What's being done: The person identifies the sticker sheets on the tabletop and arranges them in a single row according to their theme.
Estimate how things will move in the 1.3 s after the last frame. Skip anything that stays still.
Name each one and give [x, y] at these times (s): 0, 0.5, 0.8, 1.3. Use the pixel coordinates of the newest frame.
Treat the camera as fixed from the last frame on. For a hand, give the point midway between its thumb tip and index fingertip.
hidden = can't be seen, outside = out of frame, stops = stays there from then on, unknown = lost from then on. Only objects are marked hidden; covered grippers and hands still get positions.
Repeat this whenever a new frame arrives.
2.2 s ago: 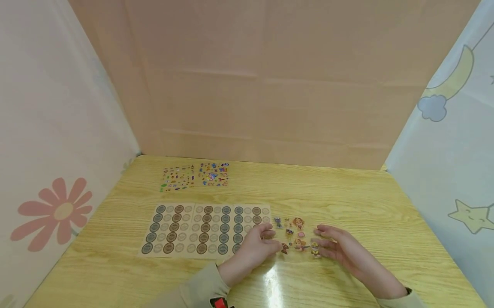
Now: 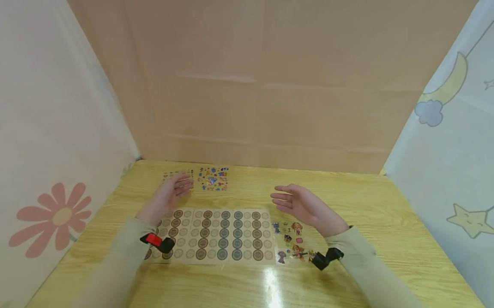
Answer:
left hand: [188, 176] [185, 160] [193, 161] [200, 165]
right hand: [284, 189] [264, 176] [255, 174] [251, 175]

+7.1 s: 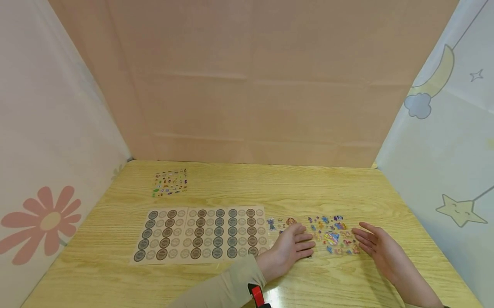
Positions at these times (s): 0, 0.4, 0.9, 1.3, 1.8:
left hand: [309, 229] [309, 228] [308, 226] [300, 218] [244, 188]
right hand: [372, 226] [371, 227] [371, 228] [357, 213] [288, 188]

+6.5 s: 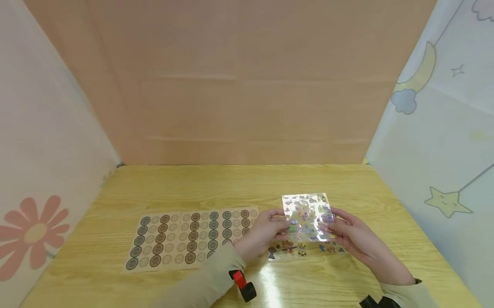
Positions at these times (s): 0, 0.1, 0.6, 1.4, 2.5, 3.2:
clear sticker sheet with tiny multicolored stickers: [308, 217] [315, 220] [342, 231] [359, 232] [367, 231] [365, 232]
left hand: [294, 222] [301, 224] [328, 228] [340, 222] [351, 222] [349, 224]
right hand: [333, 217] [340, 220] [373, 226] [398, 232] [418, 232] [418, 233]

